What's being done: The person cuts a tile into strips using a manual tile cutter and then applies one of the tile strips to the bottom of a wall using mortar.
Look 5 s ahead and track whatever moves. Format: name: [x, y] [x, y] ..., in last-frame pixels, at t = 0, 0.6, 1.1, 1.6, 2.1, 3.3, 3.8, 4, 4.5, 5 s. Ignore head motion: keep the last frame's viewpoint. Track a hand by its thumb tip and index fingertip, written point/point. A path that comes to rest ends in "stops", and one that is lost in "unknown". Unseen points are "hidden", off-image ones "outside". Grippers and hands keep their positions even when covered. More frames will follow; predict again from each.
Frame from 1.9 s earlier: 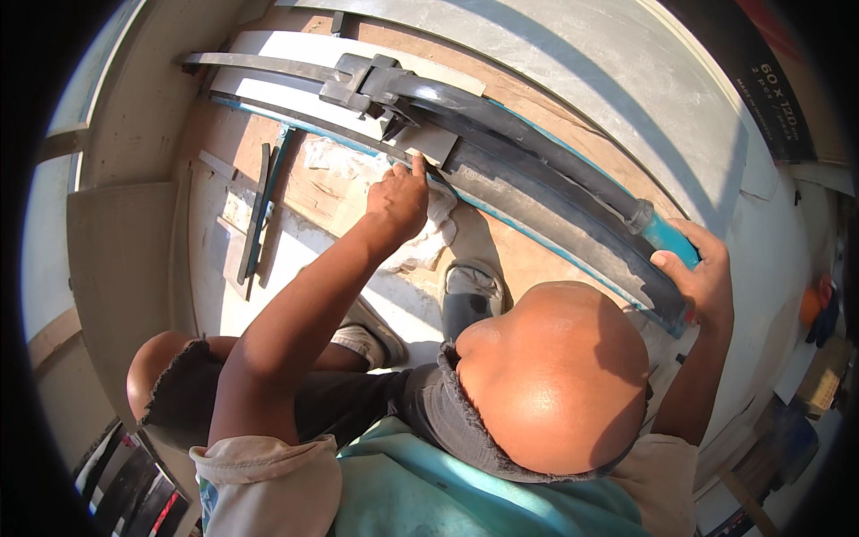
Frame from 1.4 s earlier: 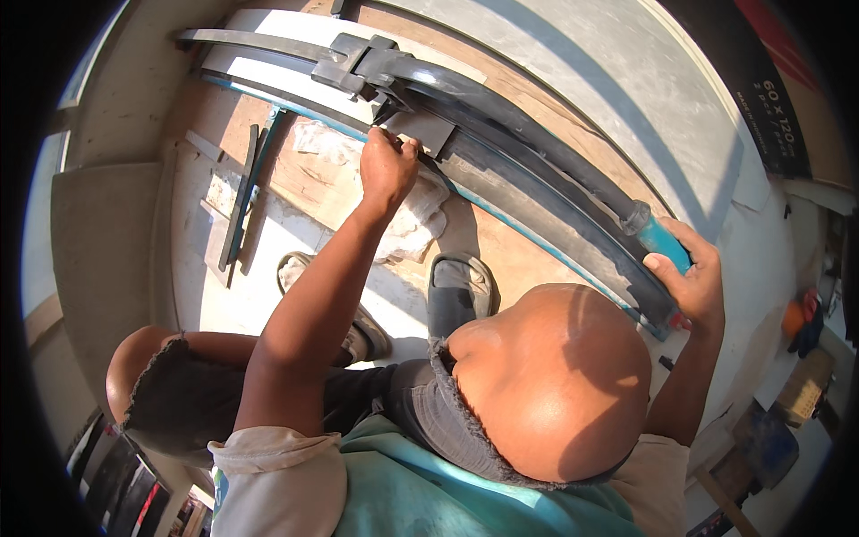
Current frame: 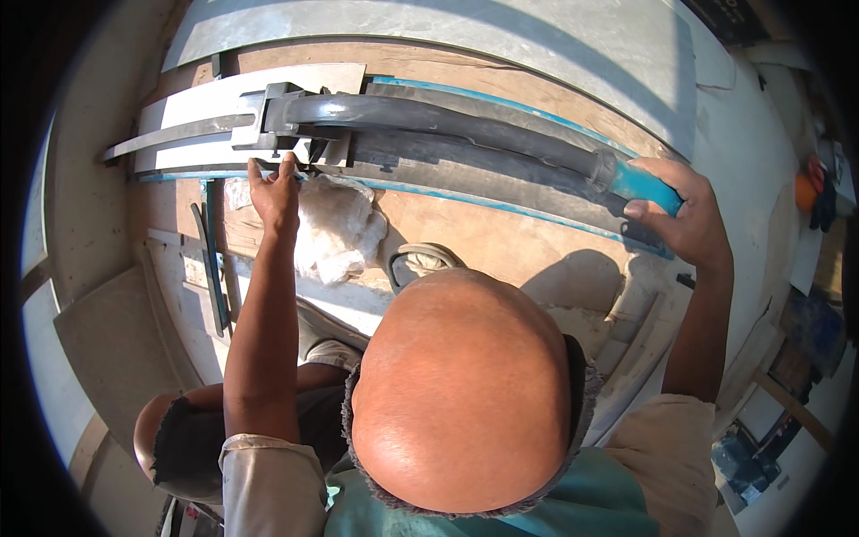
tile cutter lever with teal grip: [483, 130] [487, 132] [476, 128] [469, 123] [448, 113] [375, 106] [342, 98] [330, 98] [307, 98] [284, 101]
long beige tile: [242, 121] [241, 117] [241, 119] [245, 116] [245, 119] [265, 125] stops
left hand: [290, 156]/[256, 160] [291, 154]/[256, 159] [291, 156]/[256, 160] [292, 155]/[253, 158] [297, 161]/[253, 173] [319, 161]/[270, 171] [322, 159]/[273, 173] stops
right hand: [633, 212]/[637, 168] [634, 214]/[639, 169] [628, 210]/[632, 167] [621, 204]/[624, 159] [604, 190]/[602, 147] [530, 157]/[531, 120] [490, 140]/[494, 105] [475, 136]/[479, 99] [440, 125]/[443, 92] [400, 119]/[404, 88]

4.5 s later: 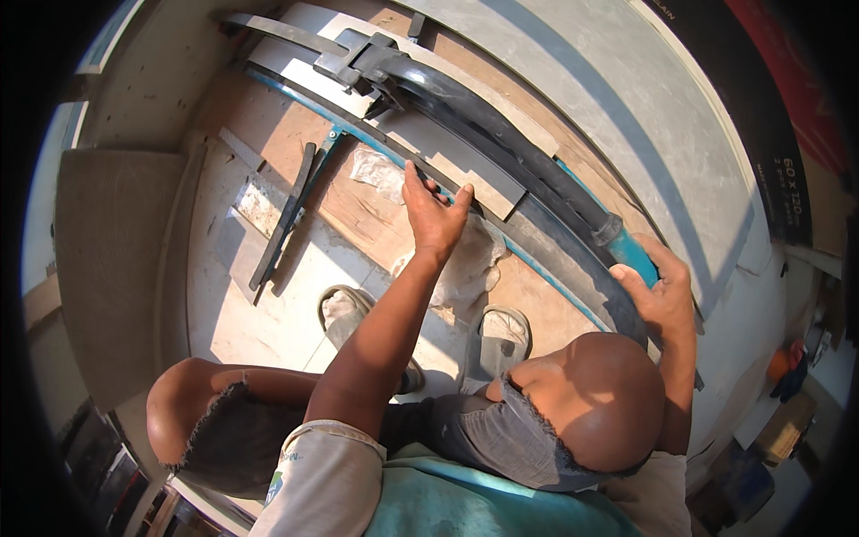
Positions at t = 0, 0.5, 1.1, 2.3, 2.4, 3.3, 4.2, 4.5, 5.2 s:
tile cutter lever with teal grip: [517, 144] [493, 126] [463, 106] [400, 68] [397, 66] [367, 50] [339, 39] [331, 33] [319, 29]
right hand: [618, 268]/[630, 241] [599, 246]/[611, 220] [575, 217]/[587, 192] [512, 158]/[528, 143] [508, 154]/[522, 138] [460, 121]/[482, 108] [414, 93]/[442, 84] [402, 86]/[432, 76] [376, 71]/[406, 61]

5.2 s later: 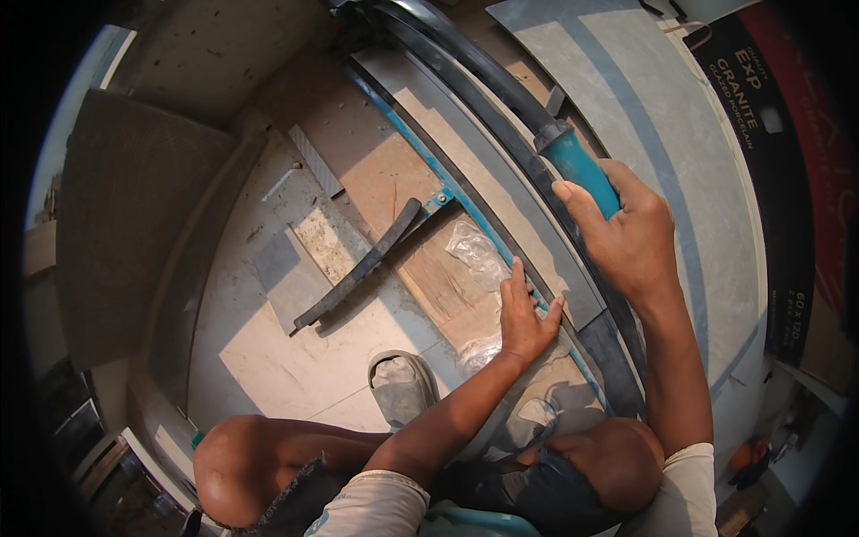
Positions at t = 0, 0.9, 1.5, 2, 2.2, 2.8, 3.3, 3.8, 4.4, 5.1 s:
tile cutter lever with teal grip: [507, 86] [496, 72] [474, 63] [497, 64] [563, 141] [654, 332] [657, 371] [664, 399] stops
long beige tile: [510, 165] [510, 165] [510, 165] [510, 165] [510, 165] [510, 165] [525, 163] [522, 164] [525, 157] [526, 158]
left hand: [556, 302]/[514, 258] [560, 302]/[514, 258] [562, 302]/[517, 256] [559, 303]/[515, 260] [557, 299]/[511, 257] [546, 289]/[495, 260] [500, 232]/[464, 216] [501, 215]/[455, 187] [502, 213]/[465, 180] [499, 214]/[469, 179]
right hand: [567, 188]/[587, 180] [549, 164]/[573, 159] [525, 156]/[554, 156] [570, 180]/[597, 180] [628, 280]/[648, 257] [684, 441]/[693, 425] [681, 466]/[687, 451] [675, 467]/[683, 449] [671, 466]/[679, 449] [667, 456]/[678, 439]

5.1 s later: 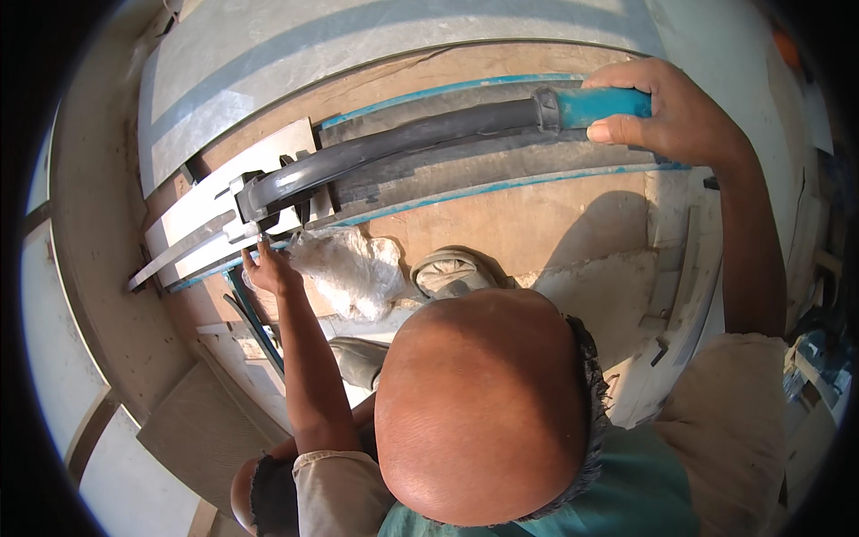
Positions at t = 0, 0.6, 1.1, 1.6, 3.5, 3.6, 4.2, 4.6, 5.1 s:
tile cutter lever with teal grip: [440, 129] [447, 130] [448, 128] [447, 129] [325, 165] [322, 165] [290, 175] [266, 182] [247, 189]
long beige tile: [225, 208] [224, 208] [224, 207] [225, 205] [244, 206] stops
left hand: [261, 235]/[243, 243] [260, 235]/[243, 244] [261, 237]/[243, 246] [261, 237]/[242, 245] [277, 226]/[258, 243] [277, 226]/[258, 242] [283, 225]/[263, 240] stops
right hand: [604, 137]/[600, 99] [613, 137]/[609, 96] [604, 136]/[600, 96] [601, 143]/[594, 101] [450, 148]/[454, 117] [447, 149]/[450, 118] [389, 158]/[392, 127] [352, 164]/[356, 140] [319, 170]/[326, 146]

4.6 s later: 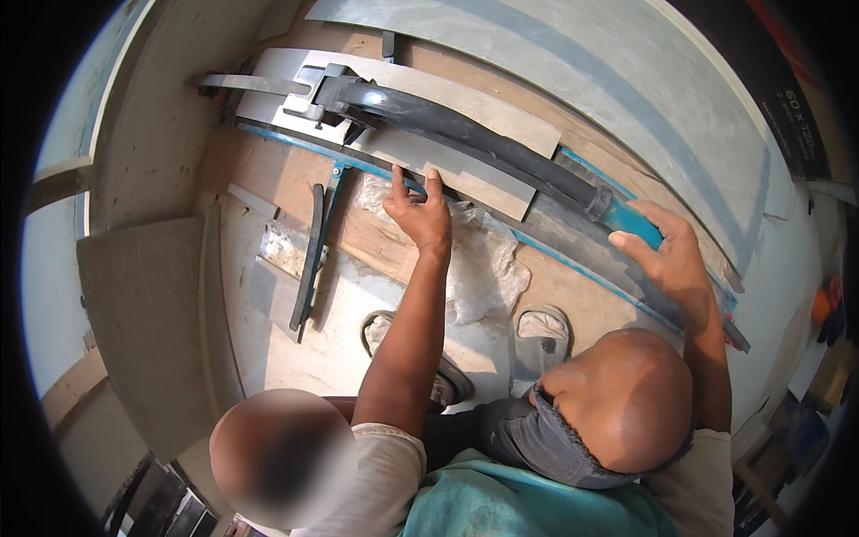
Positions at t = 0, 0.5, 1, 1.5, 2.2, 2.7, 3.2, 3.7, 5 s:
tile cutter lever with teal grip: [511, 153] [480, 134] [455, 124] [427, 110] [385, 96] [365, 92] [345, 84] [326, 80] [281, 72]
right hand: [620, 239]/[621, 218] [596, 216]/[600, 197] [572, 198]/[576, 180] [538, 179]/[546, 168] [490, 155]/[504, 144] [461, 140]/[478, 132] [431, 131]/[454, 122] [404, 118]/[443, 114] [340, 98]/[378, 92]

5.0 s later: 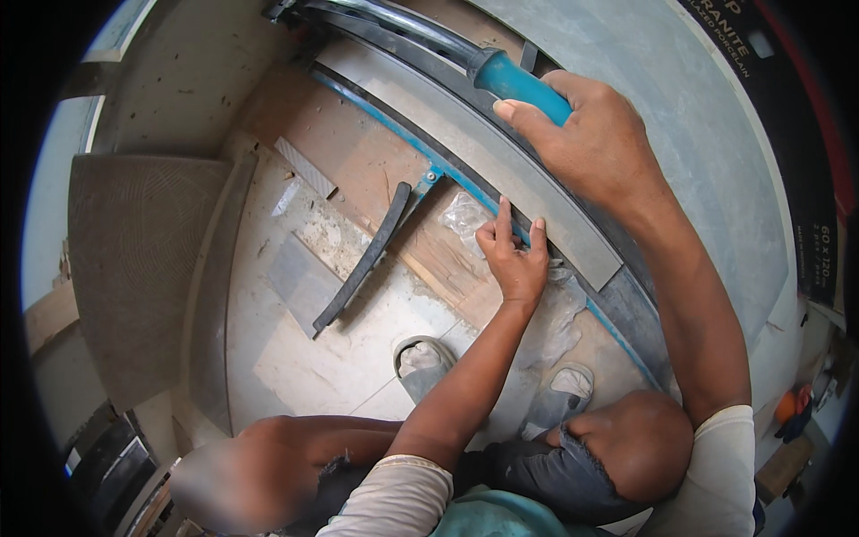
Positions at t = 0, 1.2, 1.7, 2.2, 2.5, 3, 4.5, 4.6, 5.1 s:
tile cutter lever with teal grip: [443, 39] [463, 14] [491, 9] [490, 6] [483, 21] [473, 12] outside [439, 3] [412, 21]
left hand: [538, 225]/[502, 198] [543, 220]/[506, 201] [364, 77]/[341, 62] [361, 66]/[348, 62] [354, 67]/[344, 64] [349, 59]/[344, 57] [401, 108]/[377, 111] [445, 128]/[418, 125] [511, 187]/[484, 183]
right hand: [516, 114]/[549, 124] [525, 37]/[560, 23] [571, 18]/[605, 13] [535, 18]/[564, 3] [533, 76]/[554, 38] [503, 47]/[523, 13] outside [496, 8]/[537, 16] [592, 265]/[602, 268]

